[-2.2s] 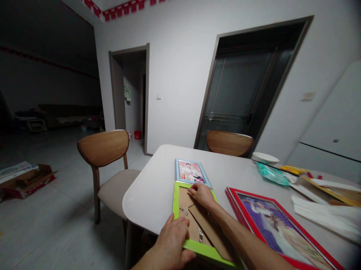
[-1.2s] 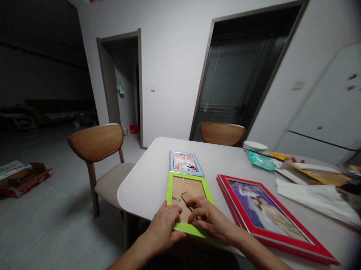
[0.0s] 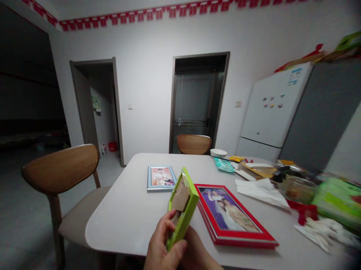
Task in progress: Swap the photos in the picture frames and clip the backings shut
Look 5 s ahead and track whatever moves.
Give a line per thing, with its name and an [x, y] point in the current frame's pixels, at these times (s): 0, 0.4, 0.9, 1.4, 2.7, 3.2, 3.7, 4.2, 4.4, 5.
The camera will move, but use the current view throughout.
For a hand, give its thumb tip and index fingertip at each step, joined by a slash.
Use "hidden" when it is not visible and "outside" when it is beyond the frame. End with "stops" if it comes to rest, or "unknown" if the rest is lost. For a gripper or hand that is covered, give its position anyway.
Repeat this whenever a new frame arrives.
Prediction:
green picture frame: [182, 208] [216, 203] [228, 209] stops
light blue picture frame: [162, 178] [162, 178] [162, 178] [162, 178] [163, 210] [164, 220] stops
brown backing board with stand: hidden hidden hidden hidden [161, 206] [160, 216] [159, 217] [162, 217] stops
left hand: [183, 242]/[177, 235] [206, 218]/[190, 193] [223, 247]/[213, 213] [175, 203]/[170, 188] [151, 218]/[142, 199] [152, 253]/[147, 225] [153, 256]/[154, 240] [153, 257]/[155, 242] stops
right hand: [176, 216]/[166, 217] [232, 199]/[225, 190] [243, 206]/[235, 198] [192, 200]/[188, 191] [164, 213]/[162, 199] [165, 227]/[159, 217] [163, 233]/[160, 236] [152, 212]/[151, 213] [155, 208]/[154, 209] [163, 199]/[160, 196]

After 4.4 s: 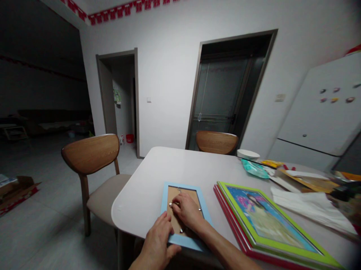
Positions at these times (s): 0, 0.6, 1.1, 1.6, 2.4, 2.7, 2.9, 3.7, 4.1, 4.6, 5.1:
light blue picture frame: [184, 214] [185, 215] [188, 218] [188, 215] [187, 216] [185, 214] [184, 216] [187, 213] [194, 209] [194, 211] [191, 218]
brown backing board with stand: [184, 211] [184, 214] [185, 216] [186, 215] [185, 214] [184, 212] [183, 207] [143, 208] [137, 207] stops
pink photo with cream paper insert: [184, 172] [184, 172] [184, 172] [184, 172] [184, 172] [184, 172] [184, 172] [184, 172] [190, 204] [168, 206] [170, 221]
left hand: [175, 250]/[176, 236] [176, 248]/[176, 236] [176, 247]/[177, 234] [176, 246]/[177, 231] [173, 246]/[175, 235] [174, 246]/[175, 234] [175, 242]/[175, 221] [136, 210]/[136, 197] [195, 238]/[190, 211] [152, 205]/[149, 187] [152, 232]/[153, 214]
right hand: [175, 202]/[174, 202] [183, 194]/[180, 191] [191, 197]/[186, 188] [199, 204]/[194, 206] [197, 211]/[197, 204] [189, 226]/[187, 212] [194, 215]/[189, 205] [207, 211]/[206, 198] [209, 196]/[209, 186] [210, 206]/[209, 192] [207, 216]/[204, 205]

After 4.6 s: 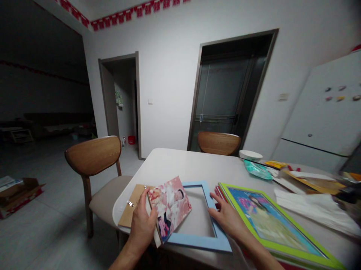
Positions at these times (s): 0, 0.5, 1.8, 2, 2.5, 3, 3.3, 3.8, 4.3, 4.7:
light blue picture frame: [193, 212] [191, 219] [186, 225] [186, 225] [190, 222] [189, 221] [189, 220] [184, 218] stops
pink photo with cream paper insert: [169, 208] [171, 222] [161, 186] [179, 194] [196, 216] [192, 215] [190, 217] [186, 218] stops
left hand: [153, 206]/[149, 188] [152, 232]/[154, 215] [150, 203]/[155, 194] [164, 205]/[168, 201] [173, 240]/[173, 219] [179, 252]/[179, 231] [183, 253]/[182, 243] [169, 269]/[172, 232] [173, 259]/[175, 244] [171, 256]/[174, 243]
right hand: [210, 207]/[209, 193] [208, 217]/[205, 207] [190, 206]/[185, 203] [188, 202]/[180, 205] [206, 202]/[198, 196] [200, 200]/[195, 197] [198, 203]/[199, 204] [196, 208]/[196, 205] [196, 212]/[193, 204] [191, 228]/[188, 210]

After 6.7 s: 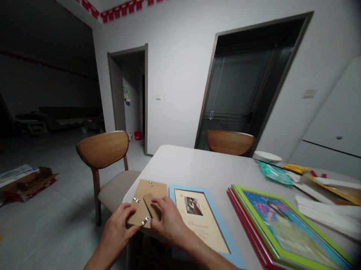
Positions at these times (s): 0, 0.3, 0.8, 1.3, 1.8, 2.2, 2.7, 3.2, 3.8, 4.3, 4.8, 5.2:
light blue picture frame: [199, 223] [199, 223] [194, 215] [200, 216] [198, 220] [202, 215] [200, 216] [205, 225] [202, 219] stops
brown backing board with stand: [147, 203] [182, 209] [193, 212] [200, 214] [198, 217] [202, 214] [200, 214] [205, 222] [201, 218] stops
left hand: [134, 221]/[137, 209] [171, 234]/[173, 224] [188, 260]/[190, 240] [189, 235]/[179, 207] [180, 223]/[179, 205] [186, 217]/[177, 194] [178, 214]/[180, 202] [182, 218]/[178, 200] [192, 260]/[193, 247] [193, 258]/[190, 228] [193, 257]/[191, 230] [193, 253]/[191, 238]
right hand: [155, 219]/[152, 201] [199, 227]/[188, 213] [208, 228]/[199, 217] [214, 217]/[214, 206] [218, 220]/[216, 207] [221, 213]/[211, 211] [216, 213]/[208, 211] [218, 205]/[214, 198] [216, 213]/[211, 213] [216, 213]/[212, 216] [218, 214]/[214, 216] [205, 209]/[201, 209]

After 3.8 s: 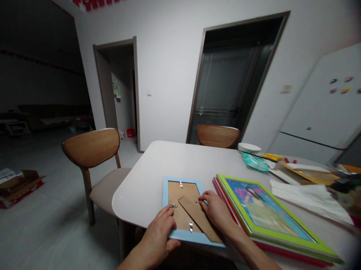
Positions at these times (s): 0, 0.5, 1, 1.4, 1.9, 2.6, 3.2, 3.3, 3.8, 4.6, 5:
left hand: [178, 245]/[179, 233] [179, 242]/[177, 216] [178, 242]/[178, 218] [178, 238]/[177, 226] [178, 237]/[176, 225] [178, 239]/[175, 225] [176, 235]/[173, 224] [175, 234]/[173, 224] [175, 235]/[172, 224] [177, 242]/[174, 226] [190, 250]/[188, 224]
right hand: [201, 201]/[197, 201] [201, 201]/[198, 204] [202, 202]/[199, 204] [191, 198]/[188, 199] [202, 201]/[199, 205] [174, 204]/[172, 207] [186, 221]/[182, 223] [183, 220]/[181, 222] [189, 223]/[183, 228] [182, 183]/[183, 184] [190, 177]/[188, 180]

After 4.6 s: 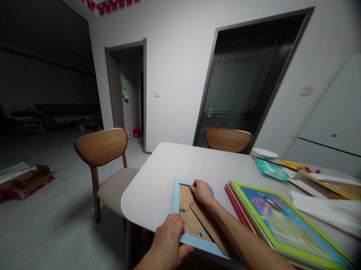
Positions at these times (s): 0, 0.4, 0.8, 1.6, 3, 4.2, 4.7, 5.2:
green picture frame: [279, 221] [279, 221] [279, 221] [279, 221] [279, 221] [279, 221] [199, 182] [208, 185]
light blue picture frame: [199, 216] [200, 217] [201, 221] [201, 204] [196, 203] [282, 213] [206, 168] [212, 170]
brown backing board with stand: [197, 214] [199, 216] [200, 219] [200, 203] hidden hidden hidden hidden
pink photo with cream paper insert: hidden hidden hidden hidden [196, 201] [282, 211] [207, 167] [214, 169]
stack of red picture frames: [248, 224] [248, 224] [248, 224] [248, 224] [248, 224] [248, 224] [232, 197] [229, 196]
left hand: [189, 251]/[186, 234] [203, 261]/[201, 233] [205, 267]/[204, 241] [197, 243]/[195, 233] [178, 208]/[174, 200] [275, 256]/[249, 209] unknown
right hand: [192, 187]/[192, 188] [201, 182]/[199, 185] [193, 190]/[194, 192] [225, 184]/[216, 183] [216, 210]/[221, 197] [334, 241]/[308, 227] [220, 176]/[220, 175] unknown

